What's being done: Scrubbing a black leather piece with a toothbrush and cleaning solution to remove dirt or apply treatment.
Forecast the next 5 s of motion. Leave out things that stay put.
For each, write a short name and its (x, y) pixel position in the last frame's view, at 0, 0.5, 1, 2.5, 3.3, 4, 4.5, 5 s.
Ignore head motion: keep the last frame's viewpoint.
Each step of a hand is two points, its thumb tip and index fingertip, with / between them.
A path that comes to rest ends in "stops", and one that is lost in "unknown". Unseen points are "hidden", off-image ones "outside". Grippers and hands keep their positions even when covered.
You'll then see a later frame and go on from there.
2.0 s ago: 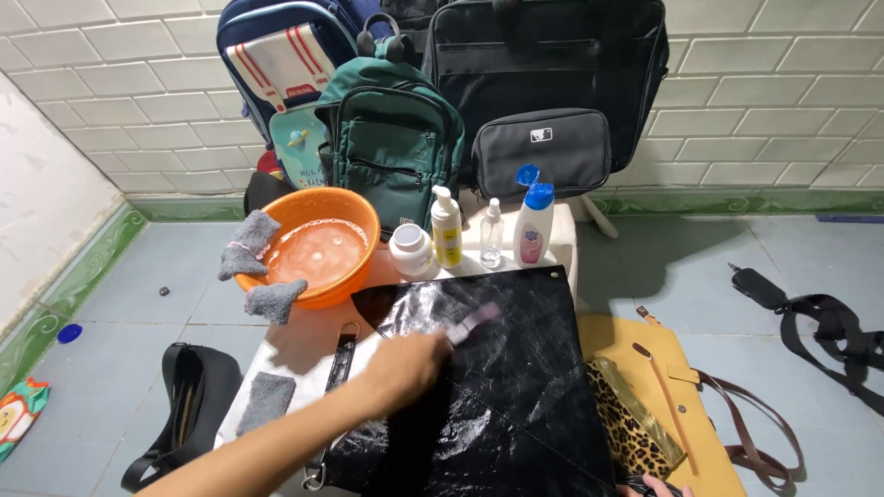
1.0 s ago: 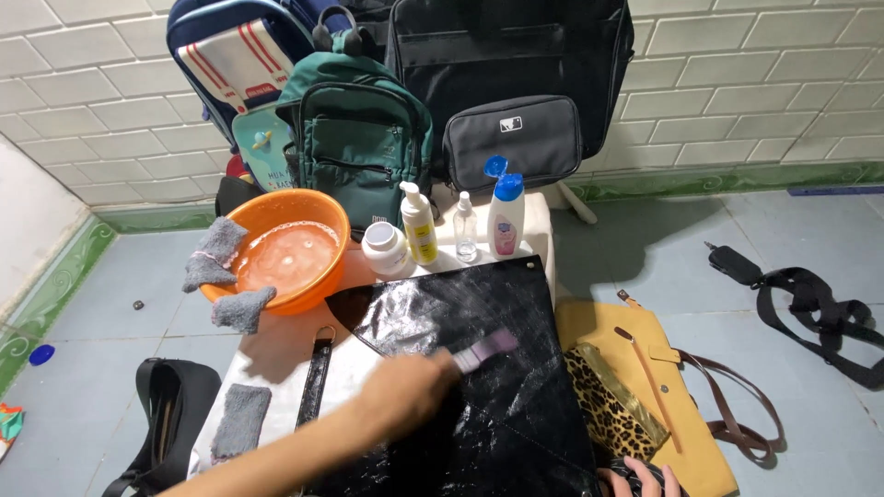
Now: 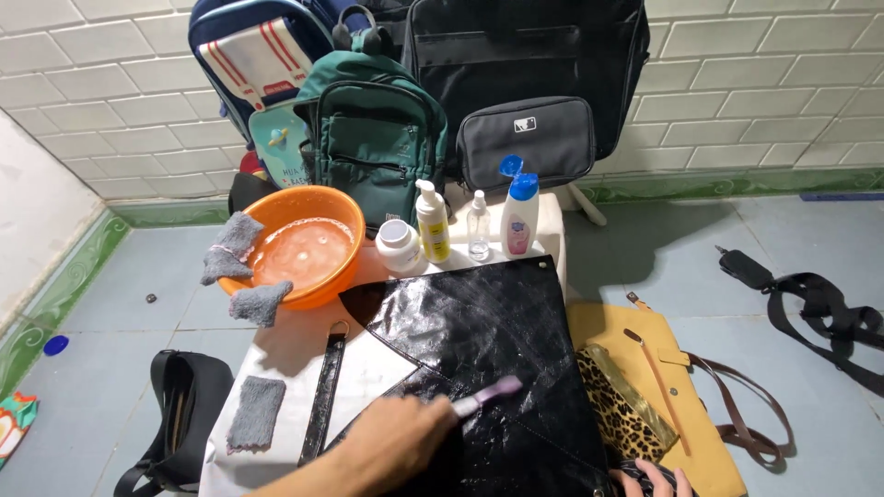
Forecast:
purple and white toothbrush: (475, 400) (415, 365) (409, 380) (516, 402) (453, 459) (475, 444) (530, 483) (487, 431)
left hand: (451, 419)/(432, 420) (394, 379)/(376, 378) (388, 402)/(370, 415) (474, 421)/(472, 412) outside/(411, 474) (452, 485)/(436, 477) outside (478, 474)/(456, 471)
right hand: (617, 483)/(618, 477) (626, 494)/(625, 483) (623, 490)/(622, 481) outside/(619, 489) outside/(623, 490) outside/(622, 491) outside/(626, 488) outside/(630, 493)

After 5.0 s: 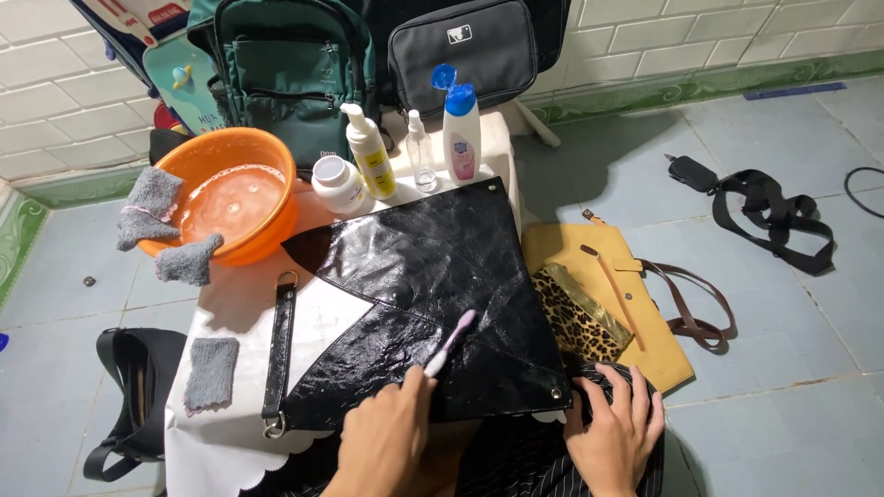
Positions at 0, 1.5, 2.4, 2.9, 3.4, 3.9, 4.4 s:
purple and white toothbrush: (442, 355) (448, 428) (432, 401) (431, 396) (370, 405) (421, 408) (420, 411)
left hand: (437, 395)/(416, 396) (451, 471)/(453, 449) (319, 425)/(332, 429) (321, 423)/(333, 429) (308, 427)/(299, 419) (337, 425)/(338, 431) (351, 421)/(358, 431)

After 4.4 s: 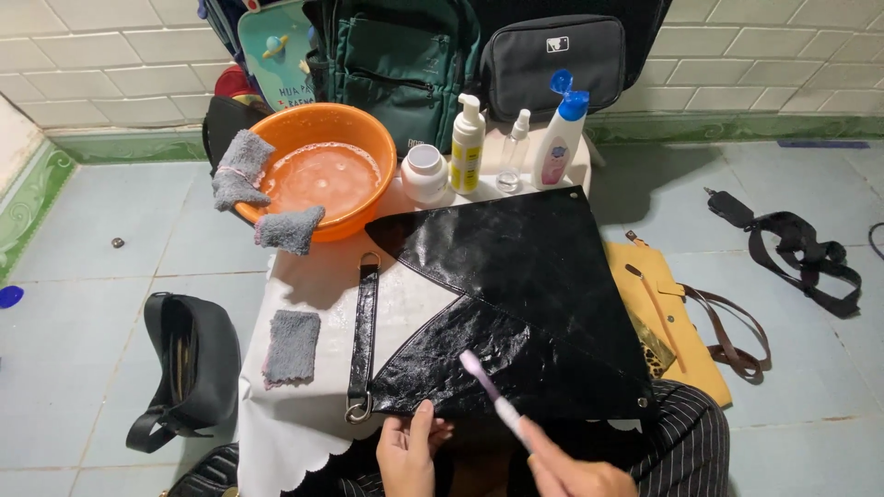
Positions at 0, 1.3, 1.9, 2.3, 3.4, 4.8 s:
purple and white toothbrush: (503, 405) (590, 425) (597, 416) (601, 411) (532, 277) (608, 357)
left hand: (424, 409)/(426, 420) (521, 412)/(542, 422) (571, 401)/(596, 409) (558, 417)/(581, 424) (488, 427)/(502, 432) (497, 428)/(503, 431)
right hand: (554, 453)/(541, 411) (630, 494)/(632, 451) unknown

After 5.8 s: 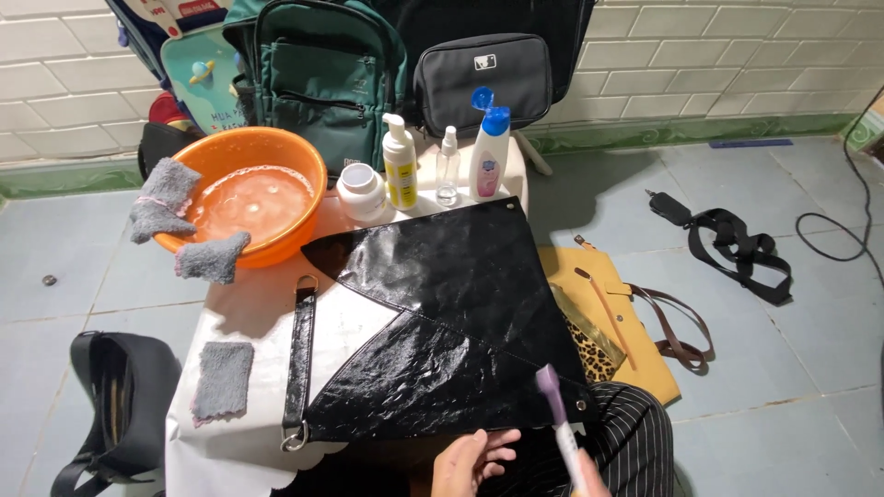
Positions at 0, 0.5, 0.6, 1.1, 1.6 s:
purple and white toothbrush: (564, 429) (487, 359) (480, 346) (430, 267) (460, 289)
left hand: (475, 437)/(497, 441) (408, 445)/(427, 443) (391, 441)/(408, 442) (394, 433)/(407, 444) (400, 434)/(411, 440)
right hand: (498, 487)/(489, 474) (518, 411)/(512, 367) (500, 395)/(499, 351) (446, 303)/(450, 288) (486, 327)/(482, 306)

